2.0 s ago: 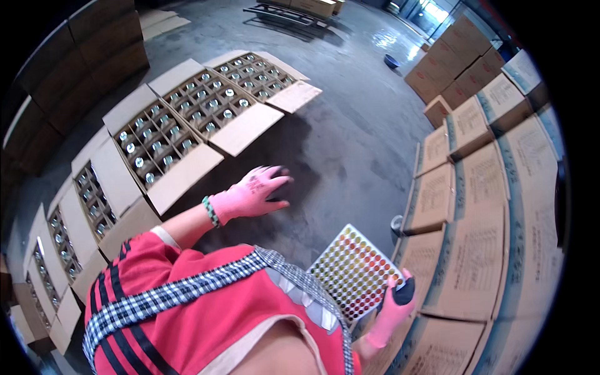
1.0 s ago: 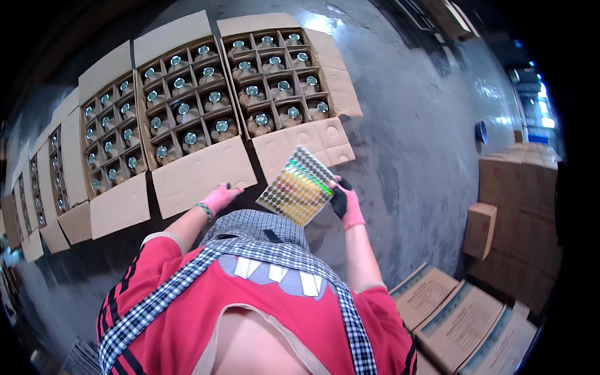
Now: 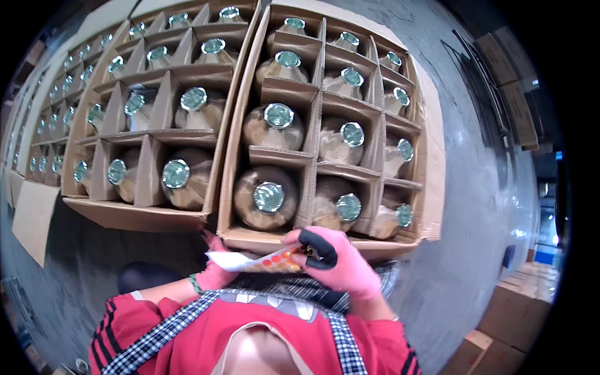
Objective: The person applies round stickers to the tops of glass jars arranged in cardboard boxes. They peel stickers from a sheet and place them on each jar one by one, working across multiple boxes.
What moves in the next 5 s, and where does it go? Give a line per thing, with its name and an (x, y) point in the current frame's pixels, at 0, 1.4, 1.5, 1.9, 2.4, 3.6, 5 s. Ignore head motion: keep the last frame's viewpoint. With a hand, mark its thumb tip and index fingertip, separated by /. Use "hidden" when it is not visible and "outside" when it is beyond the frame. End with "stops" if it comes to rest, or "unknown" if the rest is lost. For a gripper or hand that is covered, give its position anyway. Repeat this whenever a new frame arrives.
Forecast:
sheet of round gold stickers: (262, 261) (236, 283) (229, 281) (196, 268) (237, 278) (376, 254) (321, 241)
left hand: (243, 249)/(234, 230) (237, 274)/(243, 239) (231, 274)/(237, 239) (192, 266)/(199, 247) (226, 276)/(209, 261) (378, 223)/(370, 216) (302, 214)/(299, 214)
right hand: (298, 259)/(290, 239) (268, 275)/(274, 238) (260, 266)/(275, 227) (224, 269)/(229, 253) (254, 285)/(256, 268) (392, 215)/(397, 212) (406, 51)/(406, 50)

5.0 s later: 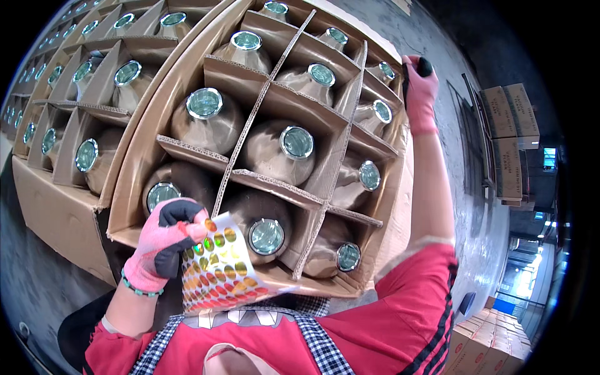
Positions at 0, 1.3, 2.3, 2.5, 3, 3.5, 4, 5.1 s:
sheet of round gold stickers: (220, 270) (164, 290) (179, 251) (178, 252) (177, 253) (189, 295) (182, 286) (201, 281)
left hand: (200, 229)/(201, 228) (168, 266)/(170, 254) (185, 211)/(189, 208) (184, 212)/(189, 209) (184, 210)/(188, 208) (201, 278)/(205, 258) (200, 262)/(206, 244) (215, 259)/(217, 251)
right hand: (404, 58)/(405, 59) (215, 268)/(201, 255) (381, 111)/(390, 104) (372, 105)/(378, 98) (325, 152)/(337, 124) (231, 277)/(240, 266) (242, 273)/(229, 257) (377, 158)/(380, 147)

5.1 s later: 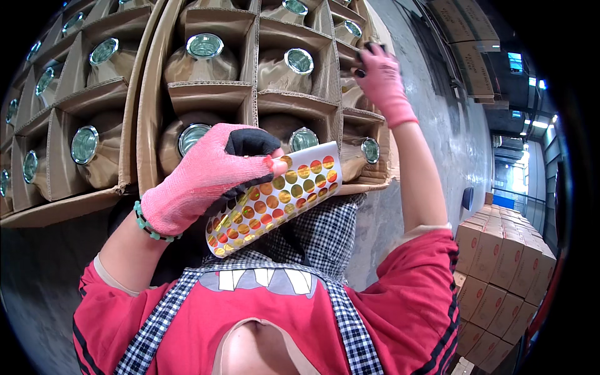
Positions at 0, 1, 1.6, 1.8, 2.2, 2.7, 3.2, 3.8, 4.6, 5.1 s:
sheet of round gold stickers: (274, 200) (289, 222) (276, 230) (279, 229) (295, 236) (293, 234) (300, 221) (306, 208) (307, 205) (295, 207)
left hand: (286, 167)/(277, 165) (288, 206)/(287, 190) (299, 200)/(290, 187) (295, 200)/(287, 183) (295, 229)/(292, 214) (295, 221)/(290, 207) (285, 215)/(282, 191) (276, 209)/(274, 181) (291, 208)/(279, 193) (281, 186)/(269, 186)
right hand: (362, 67)/(361, 58) (336, 202)/(341, 182) (337, 203)/(336, 187) (335, 201)/(337, 192) (349, 156)/(352, 148) (372, 146)/(382, 132) (349, 204)/(358, 191) (345, 204)/(352, 192) (364, 211)/(379, 201) (357, 194)/(367, 190)

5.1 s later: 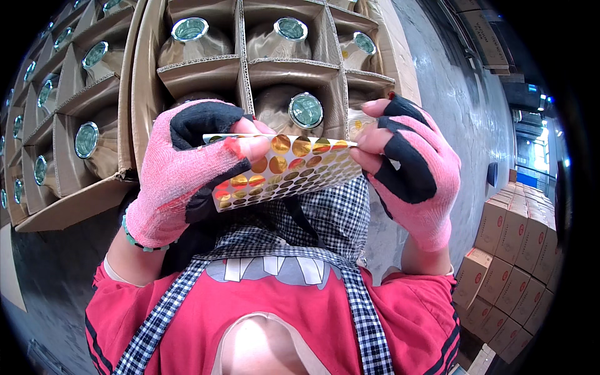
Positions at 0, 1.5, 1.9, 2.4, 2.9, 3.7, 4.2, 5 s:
sheet of round gold stickers: (286, 171) (301, 189) (288, 181) (269, 165) (297, 189) (223, 153) (203, 148) (200, 169)
left hand: (263, 146)/(255, 150) (293, 167)/(282, 160) (283, 158)/(274, 152) (258, 122)/(263, 133) (282, 162)/(283, 160) (191, 139)/(202, 105) (187, 140)/(201, 135) (171, 124)/(197, 114)
right hand: (361, 154)/(370, 147) (357, 176)/(363, 160) (354, 166)/(363, 159) (361, 128)/(359, 119) (277, 43)/(279, 31) (284, 140)/(295, 86) (249, 130)/(235, 105) (253, 129)/(240, 107)

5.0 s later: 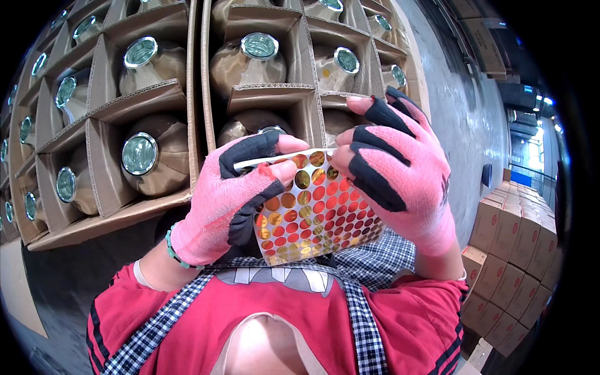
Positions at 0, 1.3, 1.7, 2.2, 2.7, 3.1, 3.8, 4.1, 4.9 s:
sheet of round gold stickers: (314, 208) (310, 173) (310, 167) (297, 173) (286, 176) (288, 172) (304, 143) (304, 142) (297, 153)
left hand: (291, 166)/(300, 152) (279, 134)/(286, 132) (276, 133)/(282, 131) (275, 134)/(282, 127) (267, 133)/(273, 124) (266, 129)/(271, 121) (273, 132)/(281, 132) (273, 135)/(279, 132) (275, 135)/(277, 125)
right hand: (356, 177)/(354, 160) (332, 4)/(337, 2) (317, 5)/(310, 0) (320, 128)/(323, 107) (310, 131)/(302, 119) (307, 126)/(305, 113) outside outside (309, 120)/(306, 95)

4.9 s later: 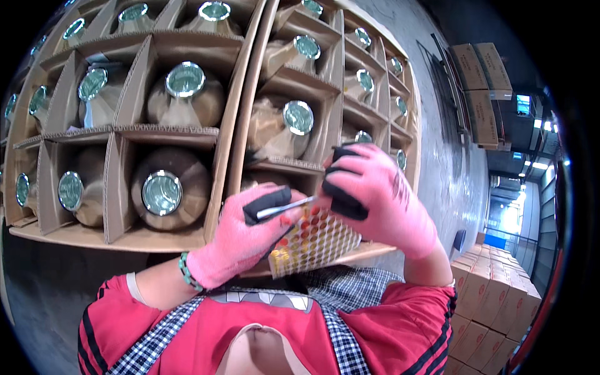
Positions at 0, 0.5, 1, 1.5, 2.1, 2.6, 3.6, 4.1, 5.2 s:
sheet of round gold stickers: (314, 236) (293, 245) (282, 240) (305, 224) (301, 220) (304, 230) (278, 245) (278, 246) (300, 239)
left hand: (299, 217)/(299, 205) (283, 211)/(291, 195) (275, 198)/(286, 183) (280, 198)/(286, 187) (285, 203)/(288, 204) (289, 206)/(291, 199) (255, 192)/(268, 164) (253, 186)/(268, 160) (287, 196)/(301, 183)
right hand: (330, 211)/(335, 191) (326, 213)/(321, 193) (321, 212)/(310, 193) (343, 23)/(344, 24) (293, 13)/(300, 8) (315, 4)/outside (301, 203)/(281, 182) (299, 213)/(288, 194) (296, 41)/(301, 27)

